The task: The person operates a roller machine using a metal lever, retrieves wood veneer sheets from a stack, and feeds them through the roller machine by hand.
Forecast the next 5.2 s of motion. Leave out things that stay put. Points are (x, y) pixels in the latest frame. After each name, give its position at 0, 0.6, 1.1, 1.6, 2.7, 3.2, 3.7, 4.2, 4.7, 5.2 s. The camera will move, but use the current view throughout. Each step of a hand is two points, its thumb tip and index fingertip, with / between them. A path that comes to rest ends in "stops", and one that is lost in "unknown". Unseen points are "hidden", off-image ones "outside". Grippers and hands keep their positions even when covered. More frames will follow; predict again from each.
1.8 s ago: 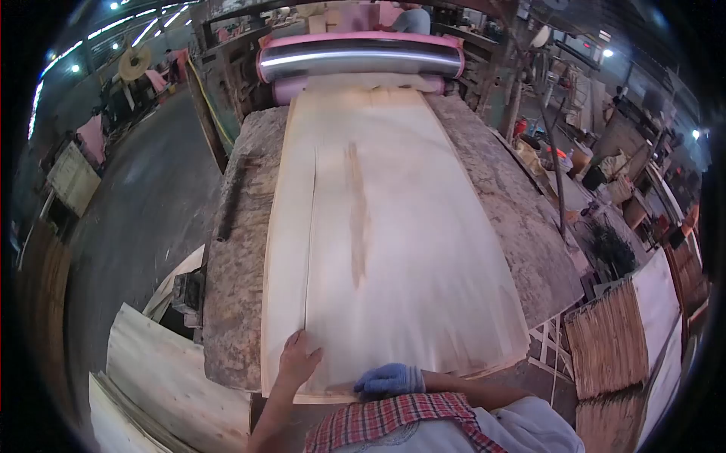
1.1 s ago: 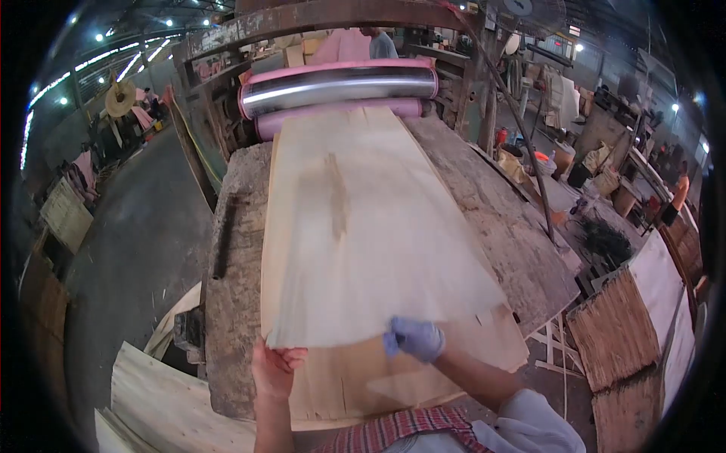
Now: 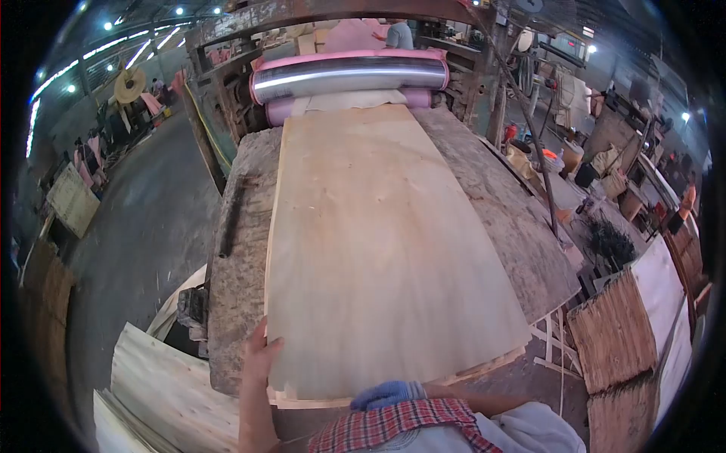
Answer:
plain tan veneer sheet: (377, 226) (384, 160) (351, 111) (351, 111) hidden hidden hidden hidden hidden hidden
tan veneer sheet with two white stripes: hidden (372, 329) (372, 329) (368, 234) (382, 186) (371, 135) (354, 110) hidden hidden hidden
white veneer sheet with broad brown bands: hidden hidden hidden hidden (360, 365) (360, 365) (360, 365) (372, 229) (377, 162) (339, 124)
left hand: (281, 341)/(274, 321) (245, 303)/(267, 296) (292, 344)/(286, 332) (282, 347)/(279, 341) (233, 316)/(259, 306) (309, 328)/(308, 321) (285, 345)/(279, 338) (262, 333)/(268, 321) (243, 314)/(269, 308) (298, 346)/(288, 333)
right hand: (370, 406)/(354, 401) (391, 258)/(378, 265) (369, 314)/(358, 317) (377, 384)/(366, 384) (392, 310)/(375, 321) (377, 224)/(369, 225) (384, 344)/(370, 343) (376, 417)/(361, 415) (395, 248)/(386, 254) (384, 322)/(372, 323)

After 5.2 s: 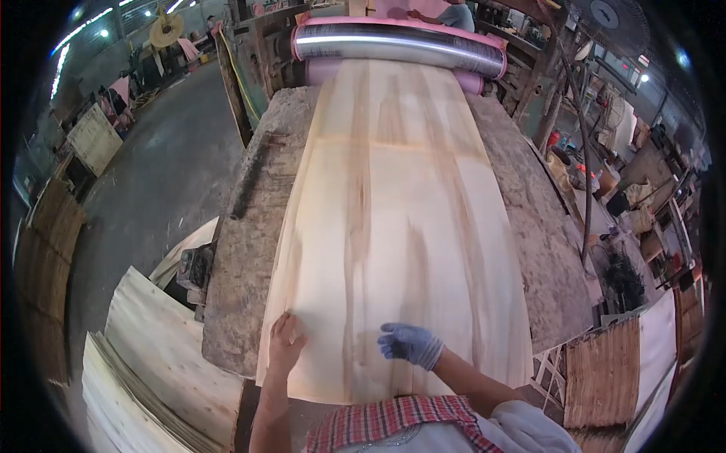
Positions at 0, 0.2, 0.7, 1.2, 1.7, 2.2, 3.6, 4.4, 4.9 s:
pale veneer sheet with narrow brown streaks: (397, 226) (397, 226) (418, 271) (452, 194) (441, 96) (441, 96) hidden hidden hidden
veneer sheet with oval brown patch: hidden hidden hidden (370, 372) (370, 372) (404, 233) (419, 111) hidden hidden
veneer sheet with knotty brown band and yellow stains: hidden hidden hidden hidden hidden hidden (408, 242) (414, 224) (403, 210)
left hand: (299, 334)/(291, 318) (289, 329)/(288, 317) (271, 318)/(276, 302) (253, 300)/(267, 298) (298, 328)/(291, 313) (279, 323)/(274, 316) (292, 315)/(288, 307) (266, 332)/(280, 305) (248, 337)/(259, 332)
right hand: (397, 330)/(384, 326) (384, 365)/(371, 360) (360, 427)/(345, 422) (396, 310)/(383, 313) (399, 309)/(385, 305) (385, 390)/(371, 384) (381, 280)/(371, 278) (379, 427)/(359, 419) (387, 375)/(370, 379)

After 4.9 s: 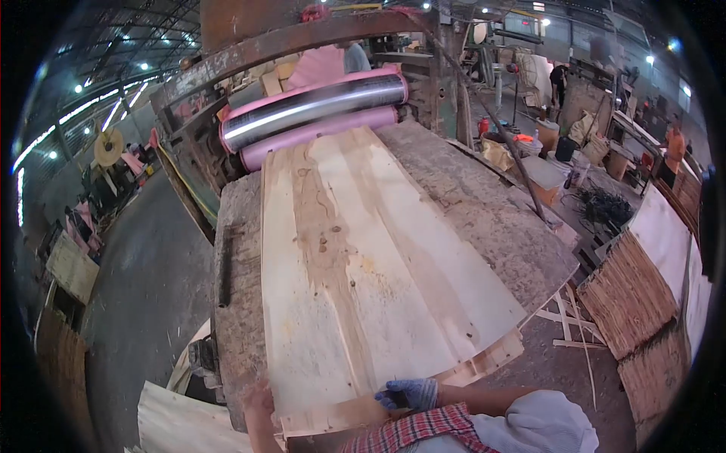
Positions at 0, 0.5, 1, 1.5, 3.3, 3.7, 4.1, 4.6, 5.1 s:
long metal lever rod: (505, 138) (505, 138) (505, 138) (505, 138) hidden (509, 72) (502, 73) (485, 71) (449, 55)
veneer sheet with knotty brown band and yellow stains: (354, 249) (357, 250) (333, 234) stops
left hand: (259, 388)/(268, 383) (323, 417)/(319, 406) (502, 319)/(499, 312) (517, 290)/(506, 276) unknown
right hand: (388, 384)/(377, 394) (382, 387)/(372, 393) (546, 369)/(533, 370) (609, 277)/(601, 278) unknown

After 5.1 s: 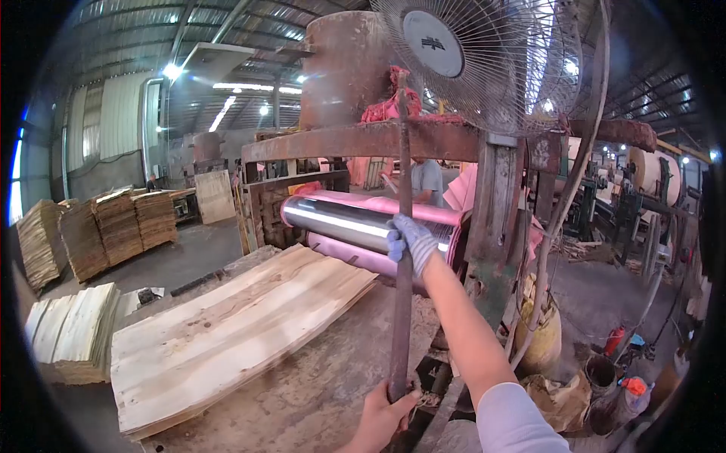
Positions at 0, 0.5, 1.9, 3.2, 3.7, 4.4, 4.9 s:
long metal lever rod: (405, 221) (410, 213) (414, 210) (400, 215) (399, 217) (397, 226) (404, 252)
left hand: (419, 396)/(411, 388) (424, 370)/(418, 364) unknown
right hand: (396, 217)/(393, 226) (405, 200)/(402, 210) (401, 201)/(399, 215) (401, 203)/(402, 210) (400, 205)/(402, 211) (402, 217)/(403, 225) (395, 244)/(400, 250)

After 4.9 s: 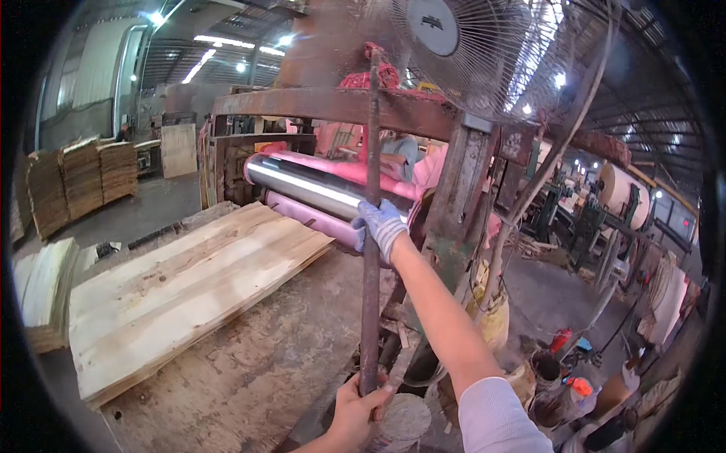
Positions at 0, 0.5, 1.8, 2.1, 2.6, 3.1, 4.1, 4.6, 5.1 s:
long metal lever rod: (373, 204) (359, 237) (280, 319) (304, 374) (291, 409) (296, 405) stops
veneer sheet with knotty brown band and yellow stains: (198, 283) (198, 283) (198, 283) (198, 283) (198, 283) (198, 283) (51, 279) (51, 231) (89, 205)
left hand: (392, 388)/(385, 381) (371, 446)/(366, 445) outside outside unknown
right hand: (362, 202)/(365, 208) (335, 222)/(336, 226) (256, 358)/(263, 360) (275, 393)/(282, 390) (265, 432)/(273, 424) unknown

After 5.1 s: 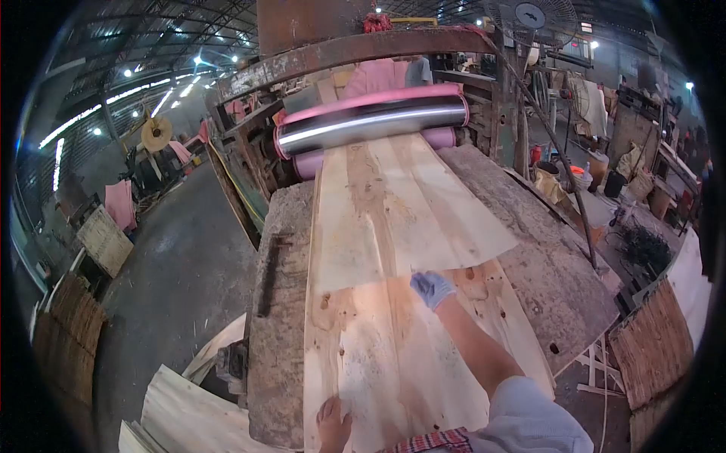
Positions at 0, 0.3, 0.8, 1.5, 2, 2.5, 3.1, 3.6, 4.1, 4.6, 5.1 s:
veneer sheet with knotty brown band and yellow stains: (397, 204) (364, 185) (364, 185) hidden hidden hidden hidden hidden hidden hidden hidden
veneer sheet with knots along both sides: (403, 345) (403, 345) (389, 300) (386, 216) (369, 180) hidden hidden hidden hidden hidden hidden
veneer sheet with knotty reddish patch: hidden hidden hidden (401, 355) (401, 355) (396, 303) (393, 217) (371, 181) hidden hidden hidden
wavy-grained veneer sheet: hidden hidden hidden hidden hidden hidden (405, 356) (405, 356) (393, 303) (400, 219) (386, 180)
left hand: (351, 416)/(342, 402) (325, 410)/(313, 399) (303, 408)/(304, 396) (321, 376)/(331, 373) (322, 405)/(313, 395) (290, 393)/(299, 382) (329, 377)/(334, 374) (316, 402)/(308, 395) (275, 386)/(283, 375) (317, 363)/(330, 361) (311, 398)/(305, 389)
right hand: (427, 277)/(423, 276) (413, 360)/(404, 359) (387, 452)/outside (399, 290)/(393, 292) (399, 420)/(391, 419) (397, 452)/(385, 451) (404, 307)/(397, 307) (400, 426)/(391, 426) outside (406, 294)/(398, 294) (400, 420)/(391, 421)

